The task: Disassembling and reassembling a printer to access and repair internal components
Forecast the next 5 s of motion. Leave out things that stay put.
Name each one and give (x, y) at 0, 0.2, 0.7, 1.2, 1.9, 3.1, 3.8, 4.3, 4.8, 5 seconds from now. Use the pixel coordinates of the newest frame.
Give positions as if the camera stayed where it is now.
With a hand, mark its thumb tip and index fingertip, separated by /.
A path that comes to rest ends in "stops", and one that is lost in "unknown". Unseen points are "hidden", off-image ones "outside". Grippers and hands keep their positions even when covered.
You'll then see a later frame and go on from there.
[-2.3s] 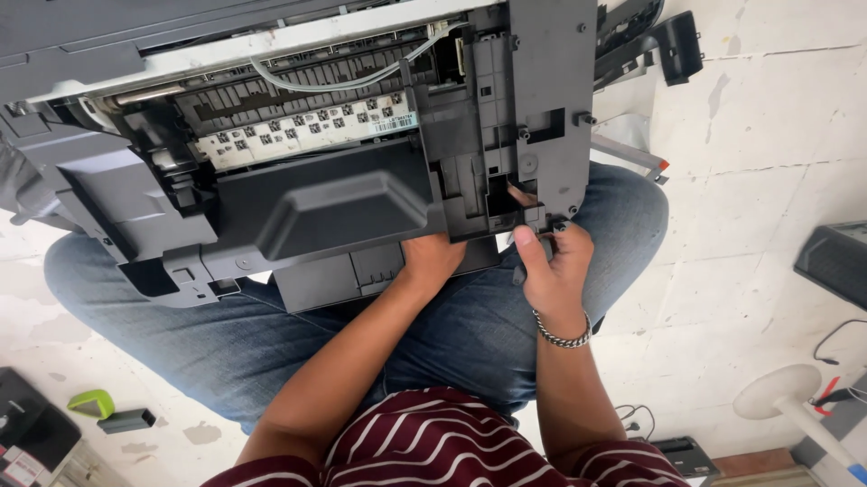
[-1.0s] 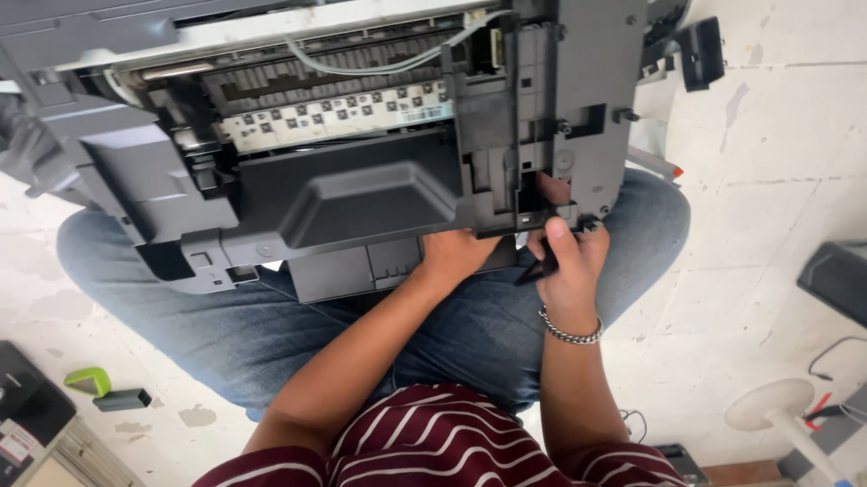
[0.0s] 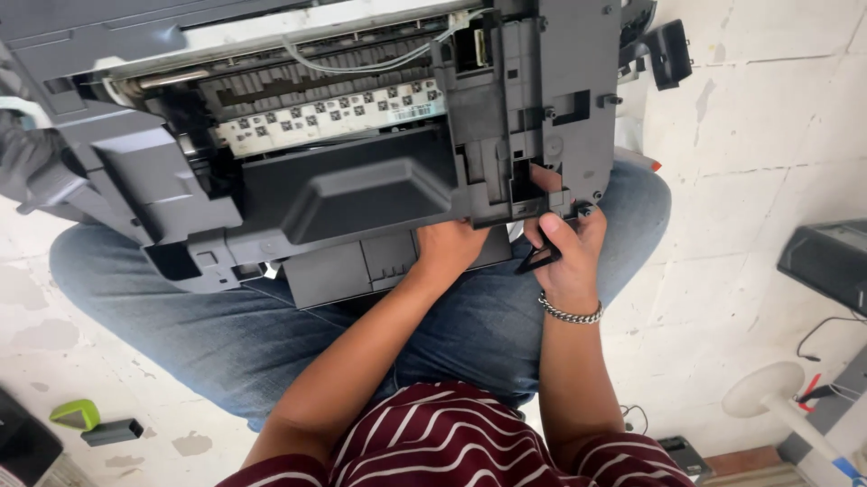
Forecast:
small black plastic bracket: (539, 254) (549, 250) (540, 257) (541, 254) (545, 237) (542, 236) (546, 240) (540, 243) (546, 237) (547, 237)
left hand: (424, 234)/(423, 212) (431, 237)/(432, 215) (438, 240)/(442, 219) (528, 218)/(532, 194) (517, 241)/(525, 213) (432, 255)/(423, 233) (482, 209)/(463, 189) (486, 217)/(469, 196) (487, 234)/(470, 210) (446, 246)/(430, 223)
right hand: (541, 211)/(550, 195) (573, 212)/(558, 191) (535, 232)/(556, 209) (544, 241)/(572, 188) (559, 203)/(545, 195) (563, 185)/(537, 179) (551, 192)/(534, 180) (556, 192)/(532, 182) stops

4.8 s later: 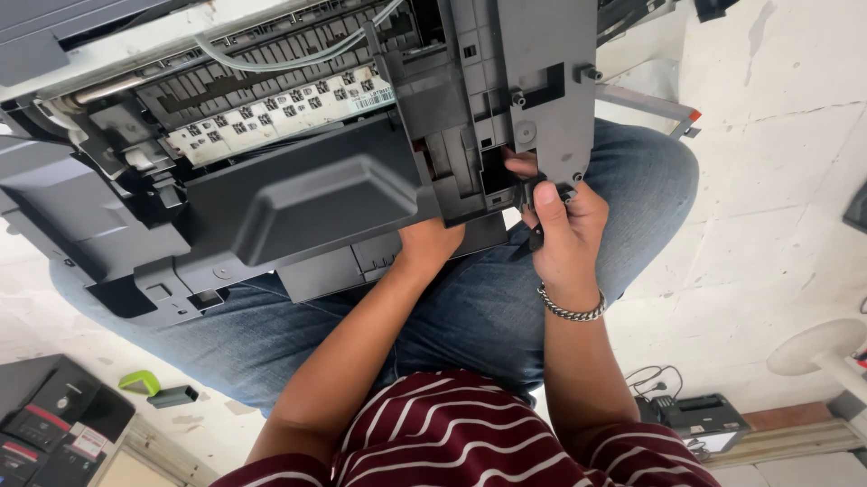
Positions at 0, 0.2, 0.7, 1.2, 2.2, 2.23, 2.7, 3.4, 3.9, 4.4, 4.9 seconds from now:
dark gray inkjet printer: (291, 108) (290, 108) (290, 108) (294, 104) (279, 124) (280, 125) (297, 105) (302, 83) (275, 89) (270, 93) (277, 98)
small black plastic bracket: (532, 237) (533, 237) (539, 236) (542, 234) (528, 245) (529, 245) (531, 236) (594, 215) (597, 81) outside outside
left hand: (486, 216)/(467, 191) (445, 231)/(427, 207) (440, 247)/(422, 219) (537, 219)/(514, 180) outside outside outside outside outside outside outside
right hand: (544, 178)/(514, 162) (542, 180)/(515, 166) (548, 179)/(521, 163) (545, 175)/(522, 165) (552, 185)/(521, 169) (553, 186)/(521, 168) (553, 179)/(525, 169) (652, 143)/(629, 128) outside outside outside

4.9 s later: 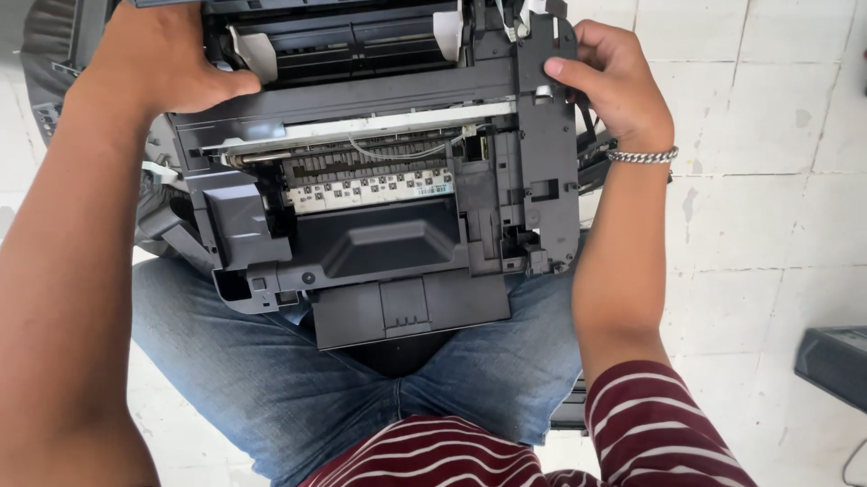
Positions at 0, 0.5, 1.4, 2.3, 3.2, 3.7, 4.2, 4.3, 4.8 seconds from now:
dark gray inkjet printer: (379, 165) (378, 168) (383, 161) (380, 163) (381, 168) (395, 156) (379, 163) stops
small black plastic bracket: (583, 111) (584, 103) hidden (589, 21) hidden hidden hidden hidden hidden
right hand: (546, 63)/(557, 66) (568, 29)/(570, 54) outside outside (488, 51)/outside (481, 46)/outside (478, 49)/outside (477, 56)/outside (483, 52)/outside

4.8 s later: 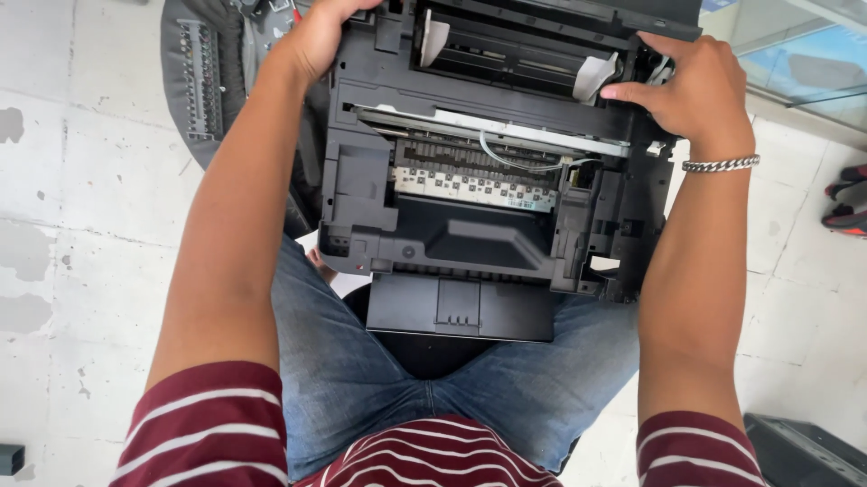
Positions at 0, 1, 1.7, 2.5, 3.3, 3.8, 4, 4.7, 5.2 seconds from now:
dark gray inkjet printer: (488, 165) (499, 168) (494, 171) (449, 159) (443, 168) (430, 165) stops
left hand: outside/(390, 10) (355, 60)/(381, 45) (331, 37)/(381, 42) (311, 7)/(382, 38) (334, 31)/(371, 39) (368, 45)/(379, 41) (372, 42)/(381, 44) (376, 31)/(380, 37) (377, 32)/(384, 41)
right hand: (604, 93)/(645, 37) (599, 75)/(627, 12) (594, 73)/(612, 13) (541, 109)/(553, 109) (390, 103)/(401, 101) (373, 94)/(401, 81) (370, 94)/(393, 92) (377, 96)/(392, 96) (376, 95)/(388, 97)

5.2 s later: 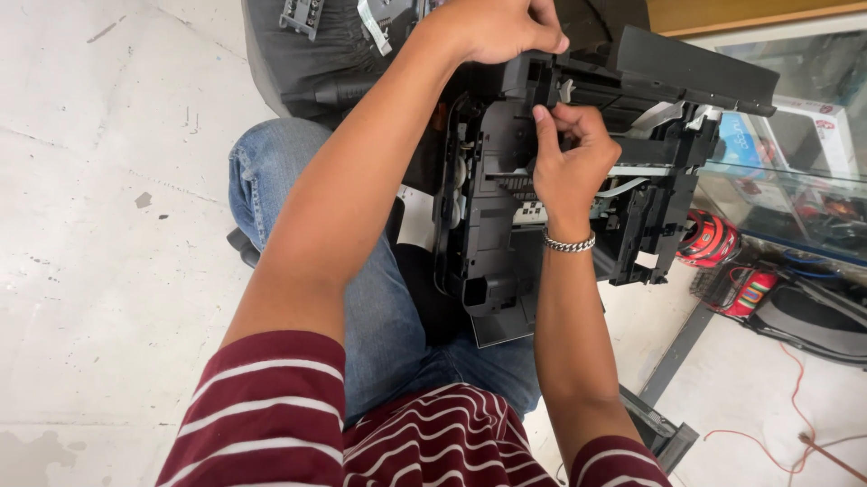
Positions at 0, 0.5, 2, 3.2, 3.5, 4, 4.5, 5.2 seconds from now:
dark gray inkjet printer: (576, 192) (584, 192) (585, 198) (590, 197) (594, 197) (636, 195) (646, 185) (618, 192)
left hand: (562, 44)/(555, 51) (562, 48)/(552, 54) (558, 66)/(519, 77) (544, 109)/(537, 51) (546, 112)/(539, 47) (562, 120)/(586, 52) (572, 124)/(560, 62) (566, 116)/(580, 56)
right hand: (540, 109)/(551, 115) (542, 108)/(552, 113) (512, 159)/(536, 128) (542, 133)/(530, 141) (542, 133)/(533, 139) (546, 164)/(562, 134) (555, 179)/(579, 144) (693, 122)/(709, 110)

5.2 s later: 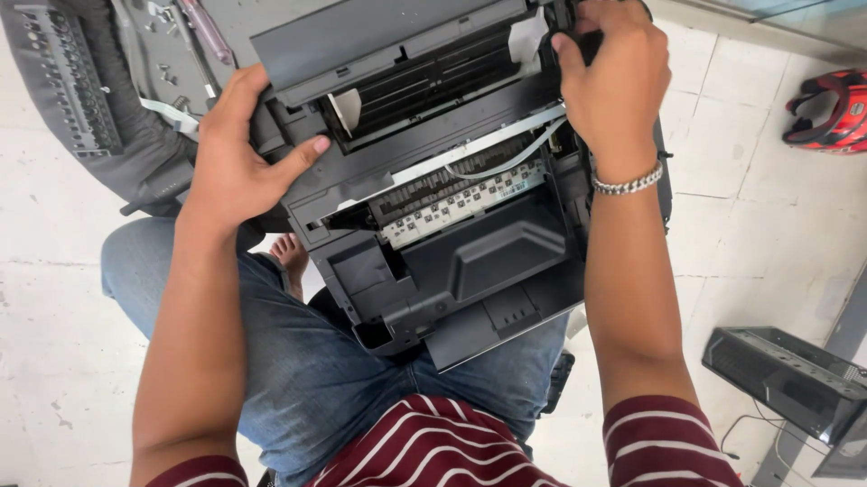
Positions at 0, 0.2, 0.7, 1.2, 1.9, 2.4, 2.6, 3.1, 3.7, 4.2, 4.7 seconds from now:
dark gray inkjet printer: (467, 183) (464, 182) (465, 183) (465, 185) (463, 203) (452, 203) (450, 194) (449, 194) (467, 199) (468, 212) (426, 204)
small black plastic bracket: (558, 47) (561, 35) (562, 36) (561, 37) (560, 33) (556, 35) (558, 35) (597, 40) (665, 243) hidden hidden
left hand: (325, 137)/(289, 72) (323, 143)/(273, 69) (329, 135)/(286, 74) (341, 136)/(285, 81) (327, 156)/(299, 84) (178, 68)/(288, 16) (200, 55)/(290, 50) (221, 80)/(269, 40) (328, 149)/(284, 80) (321, 159)/(277, 102) (308, 117)/(279, 39)
right hand: (564, 41)/(577, 17) (551, 42)/(569, 12) (546, 39)/(570, 31) (545, 41)/(571, 29) (536, 38)/(560, 23) (539, 39)/(558, 33) (537, 35)/(562, 38) (576, 35)/(580, 23) (636, 181)/(647, 207) (666, 156)/(631, 152) (583, 203)/(567, 187)

